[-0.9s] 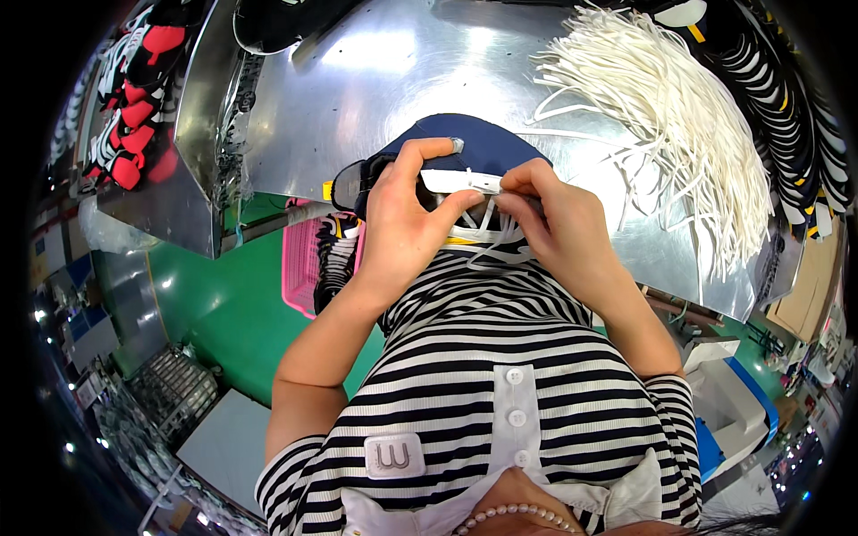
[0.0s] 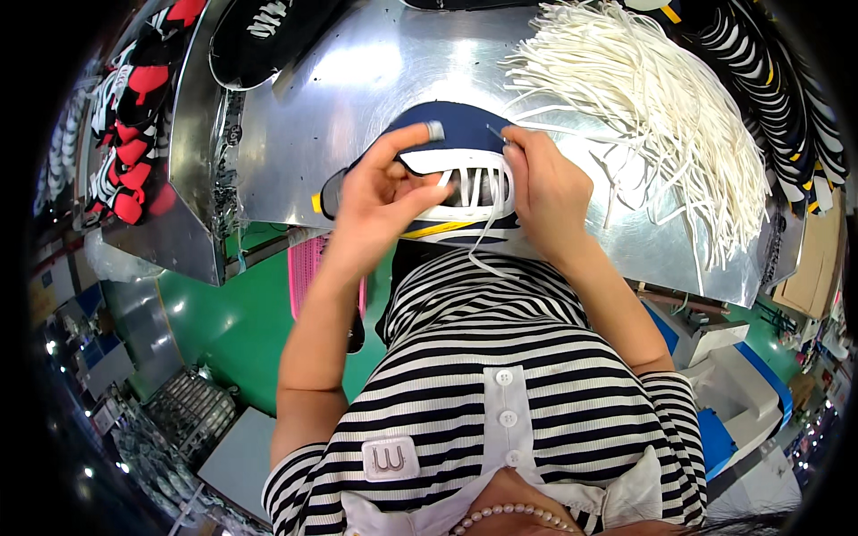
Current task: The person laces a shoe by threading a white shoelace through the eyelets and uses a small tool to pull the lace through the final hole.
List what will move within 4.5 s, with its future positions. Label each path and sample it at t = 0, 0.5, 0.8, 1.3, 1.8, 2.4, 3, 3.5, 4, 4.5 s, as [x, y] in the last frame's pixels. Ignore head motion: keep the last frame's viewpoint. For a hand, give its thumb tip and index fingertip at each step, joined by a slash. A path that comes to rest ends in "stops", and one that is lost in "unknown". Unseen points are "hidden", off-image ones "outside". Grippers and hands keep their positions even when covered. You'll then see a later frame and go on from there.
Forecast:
navy and white shoe upper: [445, 172] [440, 157] [463, 138] [442, 150] [435, 145] [439, 145] [438, 167] [432, 174] [428, 182] [421, 188]
white shoelace: [483, 196] [479, 170] [508, 157] [481, 158] [481, 149] [481, 151] [475, 185] [471, 198] [463, 195] [463, 199]
small lacing hook tool: [505, 139] [556, 186] [542, 196] [524, 161] [532, 143] [526, 197] [594, 183] [482, 159] [504, 150] [480, 150]
left hand: [444, 195]/[429, 136] [461, 210]/[445, 176] [490, 206]/[477, 173] [463, 182]/[455, 160] [472, 184]/[454, 162] [480, 187]/[457, 169] [461, 214]/[455, 209] [460, 216]/[457, 208] [450, 214]/[428, 164] [450, 180]/[422, 152]
right hand: [503, 152]/[505, 138] [521, 180]/[519, 178] [501, 202]/[499, 197] [496, 165]/[500, 154] [499, 140]/[504, 132] [509, 196]/[518, 190] [548, 207]/[557, 184] [473, 166]/[470, 142] [470, 166]/[466, 161] [466, 163]/[468, 153]

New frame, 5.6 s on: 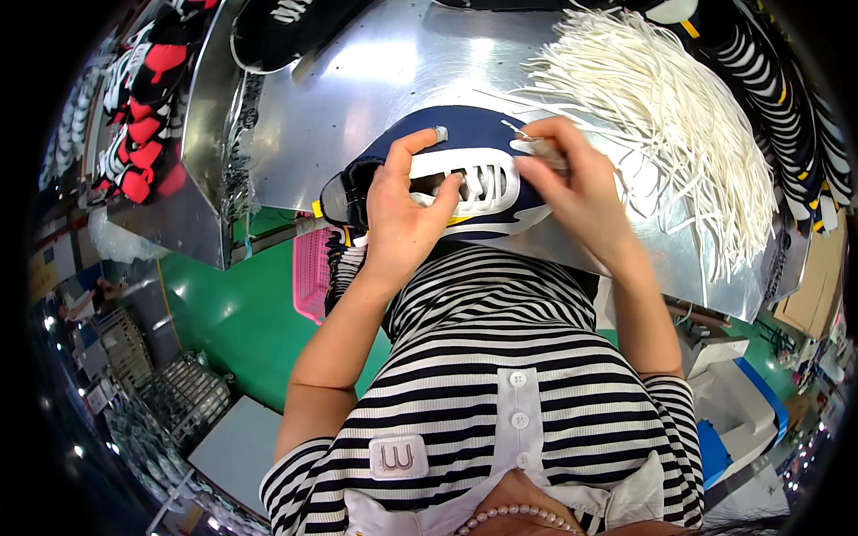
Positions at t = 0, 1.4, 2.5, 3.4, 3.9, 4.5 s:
navy and white shoe upper: [446, 172] [464, 161] [466, 155] [471, 176] stops
white shoelace: [483, 184] [497, 167] [499, 155] [509, 180] [500, 188] [497, 180]
small lacing hook tool: [539, 147] [553, 223] [519, 212] [552, 138] [530, 152] [553, 169]
left hand: [452, 180]/[430, 141] [456, 218]/[443, 168] [476, 195]/[457, 176] [469, 228]/[458, 218] [448, 217]/[474, 212] [409, 276]/[392, 240]
right hand: [523, 165]/[529, 145] [521, 223]/[516, 214] [506, 217]/[518, 202] [534, 138]/[538, 131] [520, 171]/[525, 158] [521, 177]/[525, 167]

